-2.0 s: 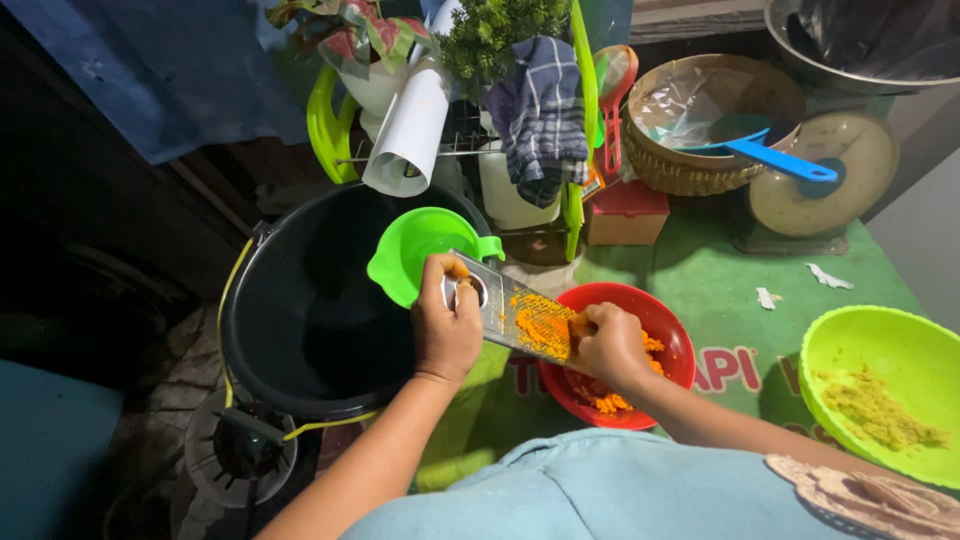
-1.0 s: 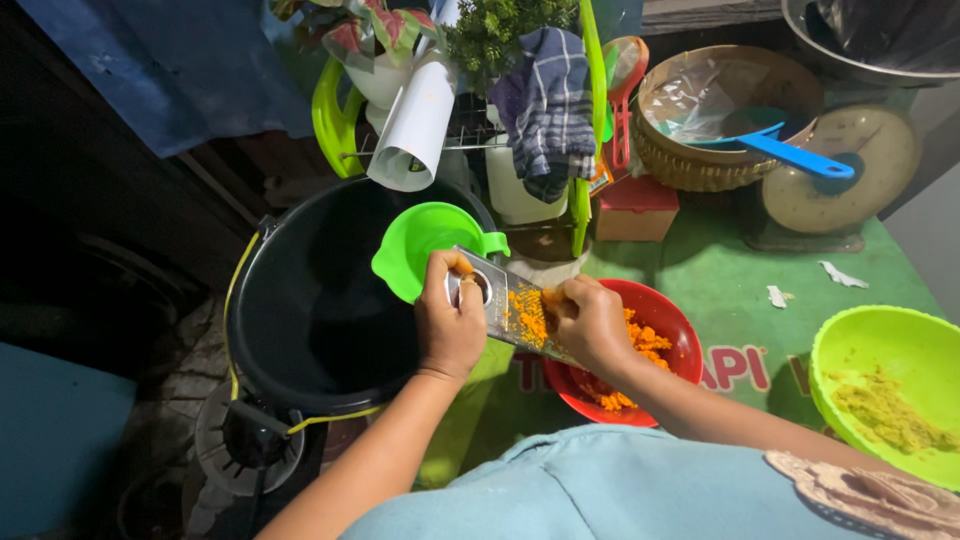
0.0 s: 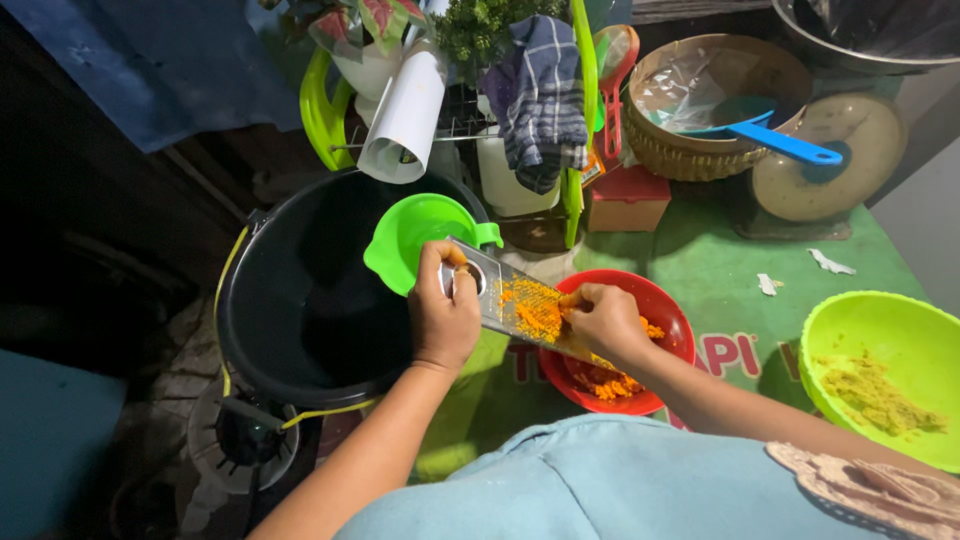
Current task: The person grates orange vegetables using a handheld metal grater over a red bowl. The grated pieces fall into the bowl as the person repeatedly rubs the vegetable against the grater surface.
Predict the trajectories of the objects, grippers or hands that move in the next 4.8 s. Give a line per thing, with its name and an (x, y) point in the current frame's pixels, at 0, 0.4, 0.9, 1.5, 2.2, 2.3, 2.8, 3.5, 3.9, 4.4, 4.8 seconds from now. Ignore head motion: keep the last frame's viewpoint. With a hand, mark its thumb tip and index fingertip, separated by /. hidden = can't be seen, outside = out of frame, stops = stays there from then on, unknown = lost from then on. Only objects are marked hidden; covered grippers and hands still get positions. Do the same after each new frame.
flat metal grater: (528, 306) (508, 302) (528, 307) stops
small orange root piece: (567, 307) (501, 301) (599, 318) (564, 315) (573, 314) (592, 318) (582, 315) (547, 311) (593, 316) (563, 316) (582, 317)
right hand: (565, 309)/(565, 303) (532, 319)/(505, 300) (611, 324)/(596, 307) (560, 323)/(560, 312) (565, 329)/(566, 313) (582, 329)/(583, 317) (575, 326)/(574, 314) (558, 322)/(551, 311) (591, 327)/(583, 318) (566, 324)/(558, 311) (585, 323)/(577, 313)

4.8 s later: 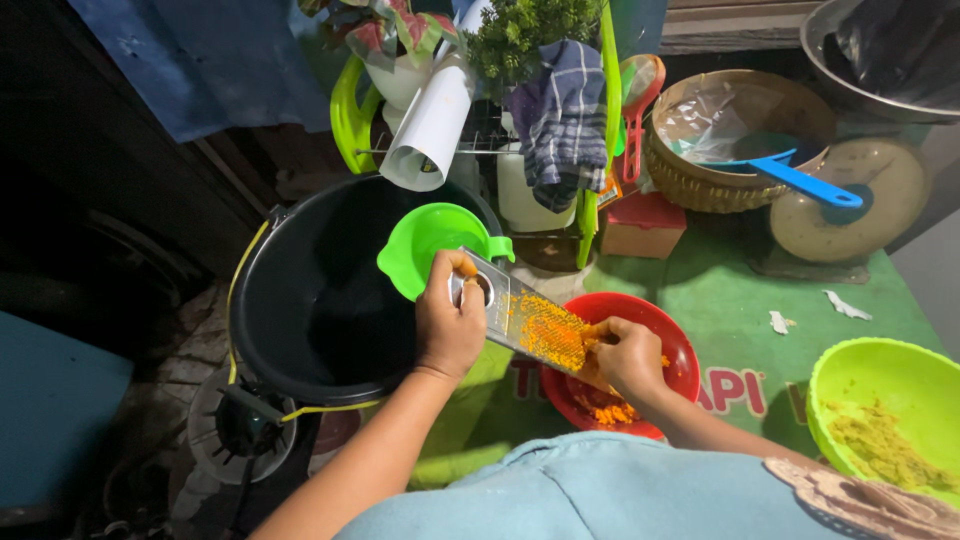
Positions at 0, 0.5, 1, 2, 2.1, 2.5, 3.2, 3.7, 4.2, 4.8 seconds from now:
small orange root piece: (591, 334) (595, 336) (576, 325) (587, 324) (585, 323) (591, 326) (546, 316) (592, 325) (572, 330) (563, 326)
right hand: (594, 340)/(587, 330) (593, 338)/(588, 326) (579, 327)/(573, 319) (589, 327)/(586, 319) (583, 327)/(581, 318) (590, 328)/(586, 318) (560, 328)/(552, 316) (592, 333)/(594, 325) (575, 334)/(578, 325) (566, 330)/(561, 320)

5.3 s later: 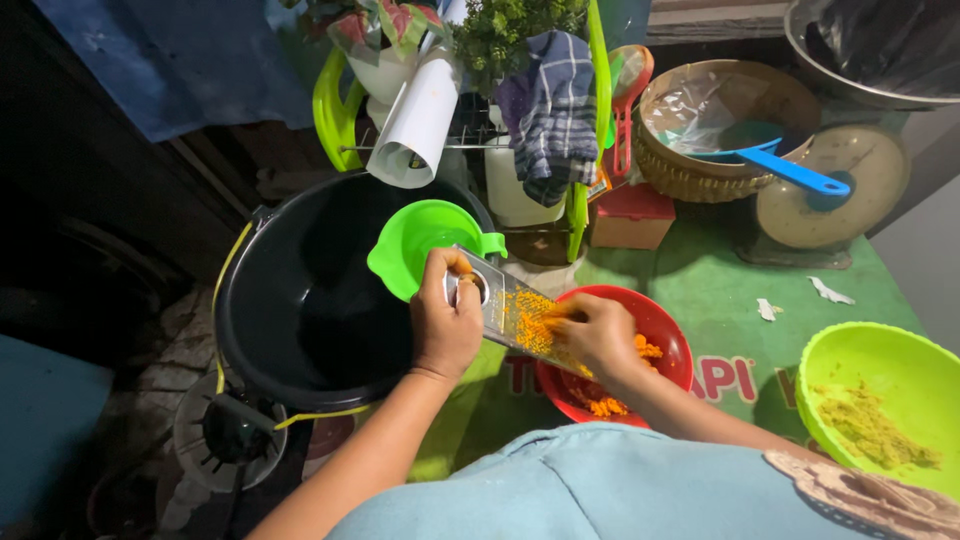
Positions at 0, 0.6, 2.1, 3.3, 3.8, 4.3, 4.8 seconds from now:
small orange root piece: (550, 318) (539, 313) (576, 327) (564, 321) (560, 319) (601, 326) (585, 329)
right hand: (557, 325)/(557, 316) (548, 322)/(546, 311) (578, 336)/(574, 328) (566, 334)/(560, 324) (565, 333)/(558, 324) (598, 332)/(600, 328) (593, 336)/(584, 328)

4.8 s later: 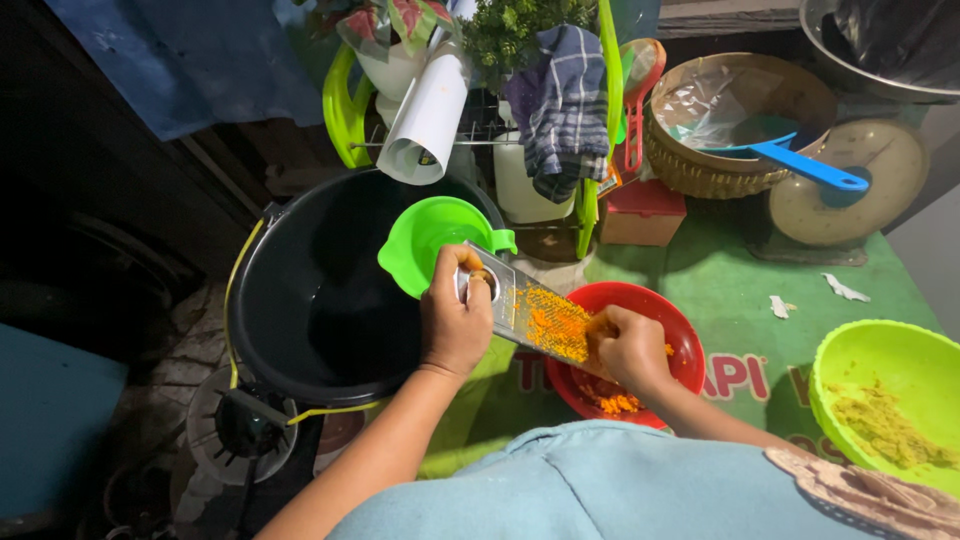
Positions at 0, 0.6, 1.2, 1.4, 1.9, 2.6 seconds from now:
small orange root piece: (594, 328) (576, 317) (553, 311) (611, 327) (611, 330) (607, 351)
right hand: (602, 336)/(592, 327) (585, 329)/(574, 318) (570, 322)/(563, 311) (599, 338)/(598, 329) (612, 340)/(610, 332) (609, 366)/(604, 357)

